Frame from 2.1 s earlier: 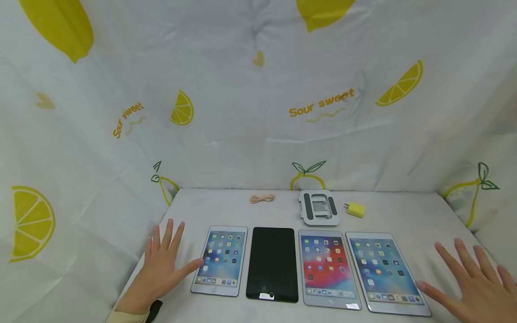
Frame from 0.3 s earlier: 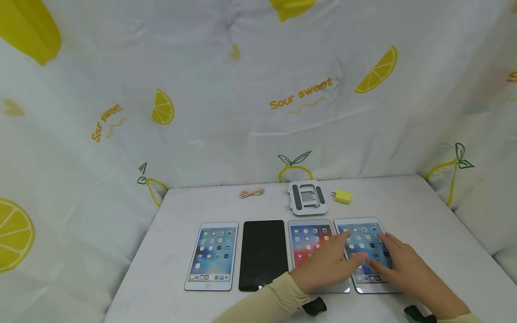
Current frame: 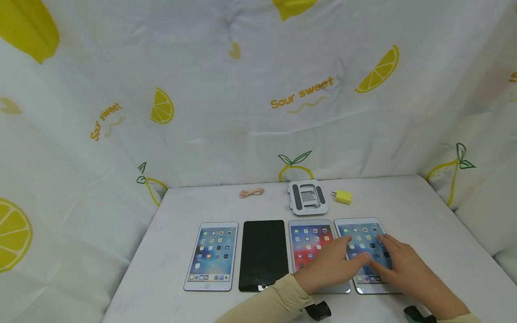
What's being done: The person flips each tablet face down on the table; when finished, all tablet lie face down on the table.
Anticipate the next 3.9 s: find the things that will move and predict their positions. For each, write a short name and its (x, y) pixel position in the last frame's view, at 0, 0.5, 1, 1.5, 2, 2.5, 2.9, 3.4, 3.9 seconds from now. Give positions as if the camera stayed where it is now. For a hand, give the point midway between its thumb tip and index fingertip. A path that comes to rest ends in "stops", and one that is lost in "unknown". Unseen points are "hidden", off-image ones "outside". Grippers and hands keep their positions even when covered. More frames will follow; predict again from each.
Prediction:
left hand: (369, 247) (369, 249) (372, 250) (371, 248) (366, 243) (364, 240) (363, 238) (364, 233) (359, 230)
right hand: (380, 249) (381, 250) (381, 250) (381, 247) (378, 250) (377, 252) (375, 251) (371, 245) (366, 242)

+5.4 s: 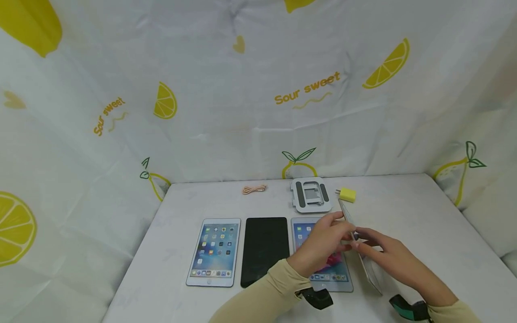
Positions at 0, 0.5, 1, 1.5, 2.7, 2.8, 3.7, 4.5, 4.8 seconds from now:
gold tablet with blue home screen: (360, 247) (357, 244) (357, 243) (358, 243) (377, 247) (380, 248) (381, 253) stops
left hand: (356, 219) (356, 220) (357, 221) (358, 222) (367, 244) (368, 244) (367, 249) stops
right hand: (360, 236) (360, 234) (362, 231) (363, 230) (398, 233) (403, 234) (409, 245) (404, 247) (403, 249)

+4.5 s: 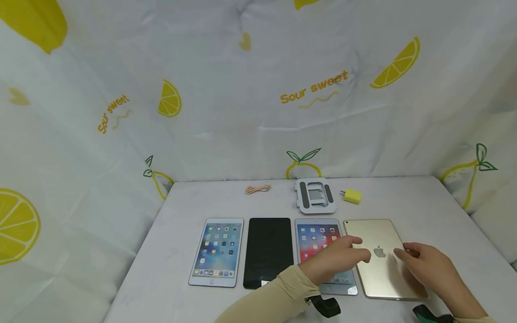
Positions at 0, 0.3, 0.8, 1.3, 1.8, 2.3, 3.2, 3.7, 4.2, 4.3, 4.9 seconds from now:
left hand: (375, 253) (375, 253) (376, 254) (373, 249) (330, 240) (323, 243) (321, 242) (316, 237) (311, 233) stops
right hand: (410, 251) (409, 253) (409, 254) (399, 245) (346, 234) (334, 243) (333, 242) (329, 243) (327, 242) stops

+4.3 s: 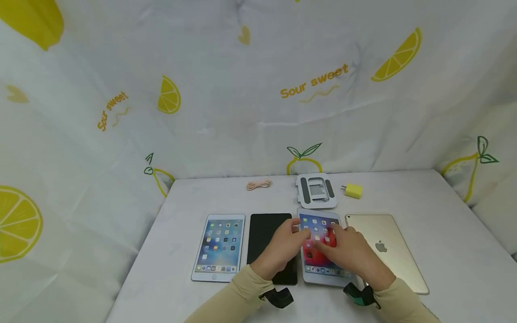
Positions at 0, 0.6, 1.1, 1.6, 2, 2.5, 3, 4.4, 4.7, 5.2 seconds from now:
gold tablet with red home screen: (326, 247) (324, 247) (324, 246) (322, 246) (321, 246) (319, 245) (319, 245) (314, 243) stops
left hand: (312, 227) (311, 227) (311, 226) (310, 224) (310, 222) (308, 221) stops
right hand: (328, 237) (326, 236) (324, 237) (323, 238) (321, 237) (320, 233) (318, 233) (314, 231) stops

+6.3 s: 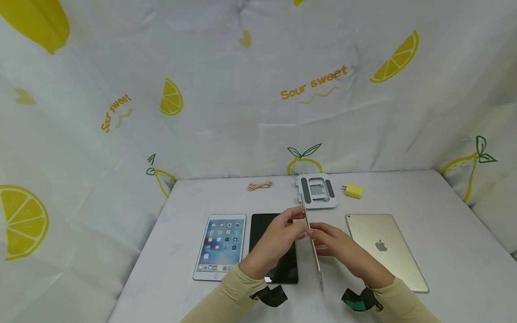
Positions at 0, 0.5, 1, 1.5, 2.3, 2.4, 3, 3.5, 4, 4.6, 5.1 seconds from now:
gold tablet with red home screen: (312, 241) (312, 241) (313, 241) (314, 241) (327, 244) (330, 244) (332, 249) (330, 248) stops
left hand: (313, 217) (315, 219) (315, 219) (316, 220) (314, 227) (315, 229) (317, 236) (315, 234) (315, 233) (315, 233) (306, 231)
right hand: (315, 229) (317, 227) (317, 227) (318, 227) (340, 227) (347, 229) (356, 236) (357, 235) (355, 236) (354, 238) (335, 232)

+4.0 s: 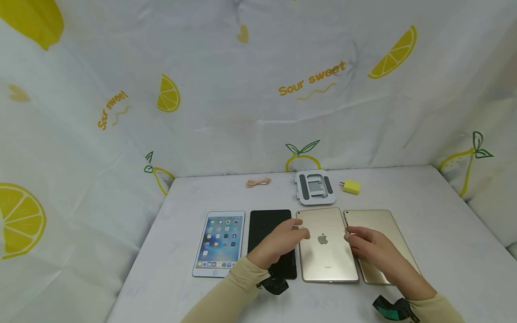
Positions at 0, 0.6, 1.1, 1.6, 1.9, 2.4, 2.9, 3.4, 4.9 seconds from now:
left hand: (313, 229) (313, 230) (305, 227) (263, 230) (263, 228) (264, 231) (264, 228) (263, 226) (256, 218)
right hand: (353, 232) (352, 233) (333, 228) (284, 229) (281, 232) (282, 235) (281, 236) (281, 235) (278, 233)

